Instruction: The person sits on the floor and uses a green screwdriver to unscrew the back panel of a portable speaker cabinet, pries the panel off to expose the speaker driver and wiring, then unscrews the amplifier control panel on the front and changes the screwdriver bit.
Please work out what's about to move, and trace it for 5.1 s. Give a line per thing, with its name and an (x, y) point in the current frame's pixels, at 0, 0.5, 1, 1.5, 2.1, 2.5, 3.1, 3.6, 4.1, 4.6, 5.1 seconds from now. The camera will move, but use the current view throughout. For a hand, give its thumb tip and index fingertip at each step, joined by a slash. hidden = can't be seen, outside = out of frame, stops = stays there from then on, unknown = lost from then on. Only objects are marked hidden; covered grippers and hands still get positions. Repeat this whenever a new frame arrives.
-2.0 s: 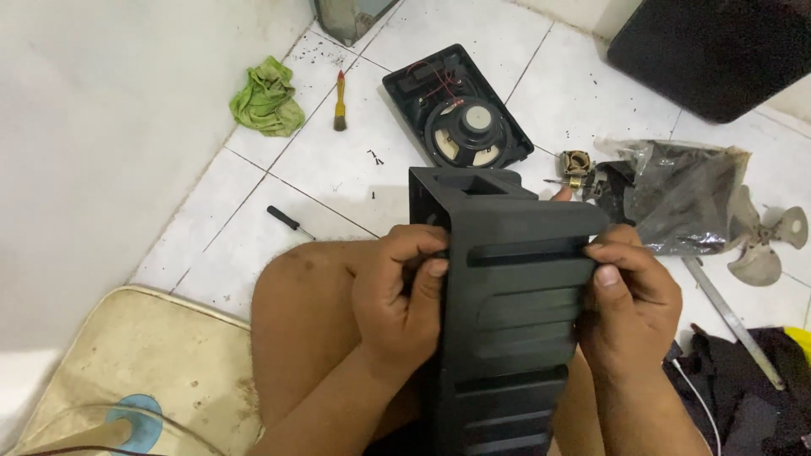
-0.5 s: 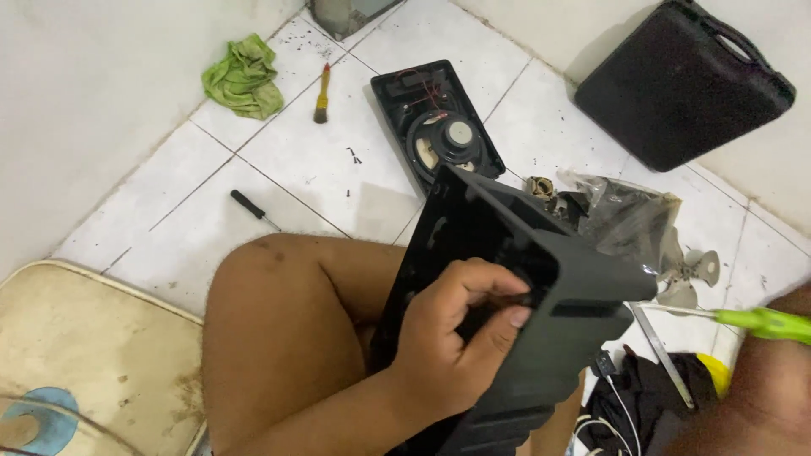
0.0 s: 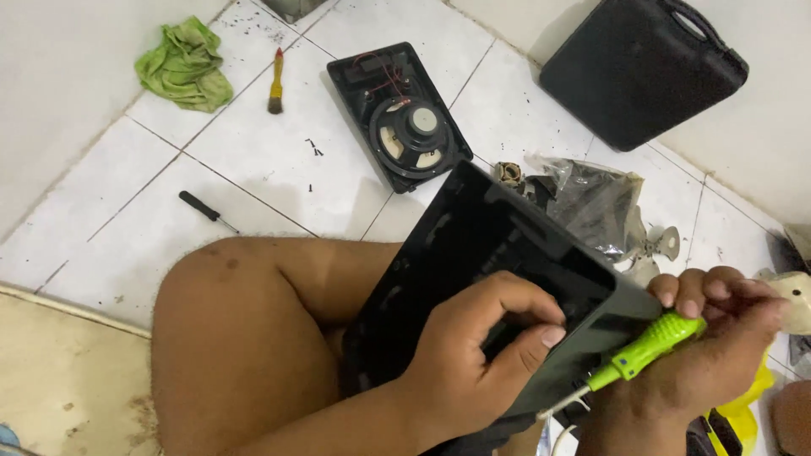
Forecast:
black ribbed speaker cabinet shell: (494, 285) (511, 299) (525, 308) (470, 302) (442, 303) (452, 303) (533, 305) (495, 288) (473, 286) (475, 288) (469, 284)
green-handled screwdriver: (637, 356) (640, 342) (717, 324) (564, 269) (488, 272) (508, 274) (586, 352) (605, 364) (599, 388) (616, 390) (596, 403)
left hand: (552, 335)/(551, 313) (550, 311)/(562, 291) (509, 309)/(510, 289) (405, 234)/(405, 218) (372, 216)/(375, 212) (388, 226)/(388, 220) (507, 344)/(495, 328) (549, 394)/(542, 373) (543, 413)/(541, 392) (536, 419)/(532, 402) (519, 411)/(514, 394)
right hand: (778, 304)/(737, 285) (795, 308)/(753, 290) outside (590, 288)/(604, 239) (505, 305)/(510, 265) (535, 295)/(529, 272) (592, 374)/(604, 357) (632, 362)/(614, 347) (633, 364)/(610, 365) (647, 392)/(624, 366) (614, 408)/(612, 385)

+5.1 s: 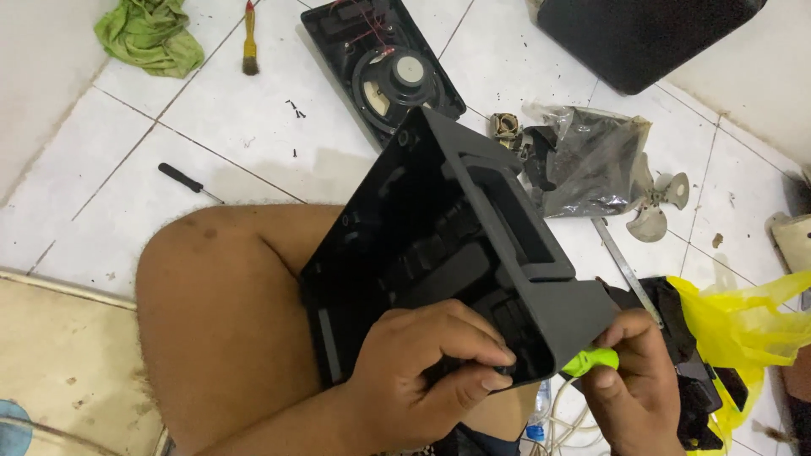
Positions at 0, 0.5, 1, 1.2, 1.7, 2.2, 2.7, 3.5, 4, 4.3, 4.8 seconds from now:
black ribbed speaker cabinet shell: (450, 253) (472, 251) (399, 274) (385, 267) (383, 265) (386, 266) (448, 265) (429, 263) (419, 264) (425, 257) (431, 253)
green-handled screwdriver: (588, 362) (577, 342) (448, 303) (426, 301) (424, 304) (431, 307) (534, 322) (576, 317) (579, 313) (588, 328) (587, 333)
left hand: (503, 381)/(498, 364) (457, 340)/(446, 321) (274, 255)/(287, 244) (250, 253)/(276, 233) (249, 259)/(277, 229) (252, 266)/(280, 246) (363, 321)/(355, 304) (425, 362)/(420, 341) (417, 369)/(410, 349) (423, 387)/(418, 363) (422, 379)/(417, 359)
right hand: (606, 367)/(605, 344) (603, 349)/(607, 324) (477, 347)/(499, 292) (459, 350)/(484, 292) (463, 351)/(476, 293) (471, 344)/(481, 294) (572, 326)/(557, 330) (570, 329)/(617, 308) (586, 342)/(587, 309) (579, 345)/(603, 315) (585, 345)/(623, 333)

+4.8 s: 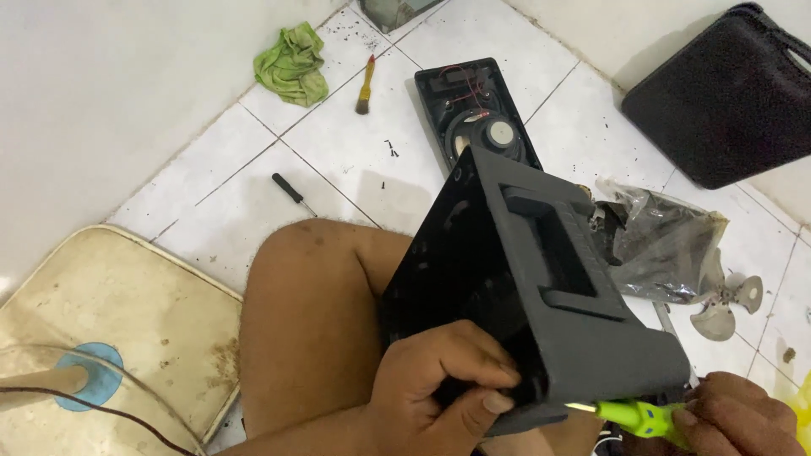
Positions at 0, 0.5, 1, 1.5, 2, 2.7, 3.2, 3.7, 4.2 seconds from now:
black ribbed speaker cabinet shell: (526, 291) (519, 294) (498, 299) (455, 299) (389, 323) (364, 320) (354, 326) (376, 311) (400, 291)
green-handled screwdriver: (644, 419) (631, 412) (606, 404) (580, 342) (480, 288) (420, 282) (420, 288) (466, 268) (489, 261)
left hand: (504, 399)/(499, 381) (493, 393)/(496, 364) (454, 392)/(459, 373) (428, 407)/(433, 381) (358, 354)/(356, 329) (306, 325)/(293, 322) (282, 346)/(282, 343) (329, 338)/(327, 316) (365, 306)/(354, 299)
right hand: (640, 433)/(686, 429) (615, 423)/(659, 408) (604, 415)/(641, 384) (653, 319)/(657, 294) (607, 250)/(514, 282) (461, 221)/(441, 266) (454, 230)/(440, 270) (511, 206)/(483, 249) (539, 198)/(504, 244)

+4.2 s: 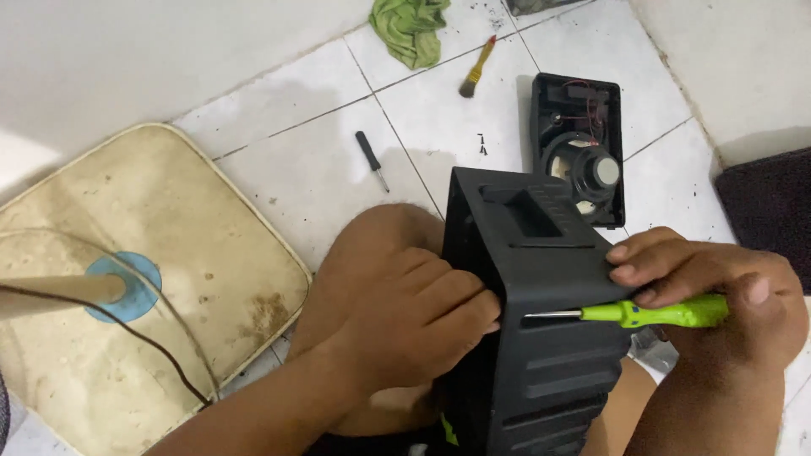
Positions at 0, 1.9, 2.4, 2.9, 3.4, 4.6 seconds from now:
black ribbed speaker cabinet shell: (532, 310) hidden (518, 312) (531, 325) (533, 322) (544, 330)
green-handled screwdriver: (636, 314) (635, 330) (609, 312) (585, 317) (573, 320) (589, 309)
right hand: (755, 280)/(653, 301) (704, 300)/(662, 325) (685, 326)/(645, 321) (627, 343)/(624, 319) (614, 339)/(628, 348) (623, 328)/(637, 299)

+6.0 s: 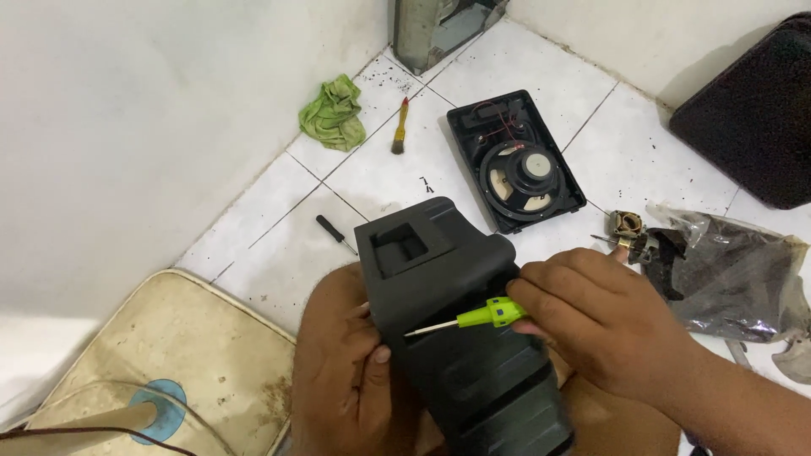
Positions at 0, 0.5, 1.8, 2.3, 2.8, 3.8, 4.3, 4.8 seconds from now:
black ribbed speaker cabinet shell: (456, 329) (457, 327) (453, 338) (433, 344) (415, 336) (467, 336) (459, 328) (553, 144)
green-handled screwdriver: (498, 312) (495, 314) (544, 321) (532, 331) (519, 354) (557, 311) (574, 317) (666, 271)
left hand: (393, 344)/(395, 340) (394, 345)/(395, 338) (355, 306)/(370, 350) (339, 326)/(363, 334) (318, 327)/(345, 304) (387, 315)/(436, 297) (465, 400)/(461, 381) (454, 127)/(494, 106)
right hand: (514, 325)/(510, 289) (514, 315)/(509, 294) (544, 341)/(533, 319) (530, 352)/(524, 329) (514, 376)/(525, 359) (560, 337)/(546, 324) (573, 341)/(558, 323) (725, 241)/(627, 229)

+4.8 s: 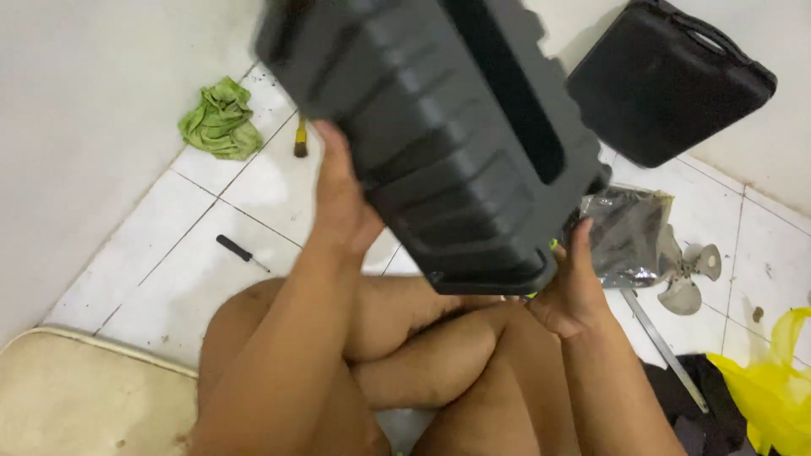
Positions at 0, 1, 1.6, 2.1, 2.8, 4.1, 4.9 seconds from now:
black ribbed speaker cabinet shell: (437, 133) (527, 45) (504, 71) (502, 71) (508, 62) stops
green-handled screwdriver: (554, 247) (621, 39) (515, 138) (512, 140) (480, 169) (609, 417) outside
black speaker panel with driver and red wires: (416, 145) (416, 145) (416, 145) (416, 145) (410, 145) (504, 436) outside
left hand: (317, 126)/(370, 97) (362, 189)/(368, 193) (378, 179)/(369, 182) (380, 181)/(369, 184) (398, 179)/(381, 186) outside/(375, 396) outside
right hand: (595, 215)/(520, 209) (588, 49)/(599, 52) (536, 125)/(531, 132) (531, 126)/(520, 129) (472, 175)/(475, 175) (570, 408)/(565, 356) outside

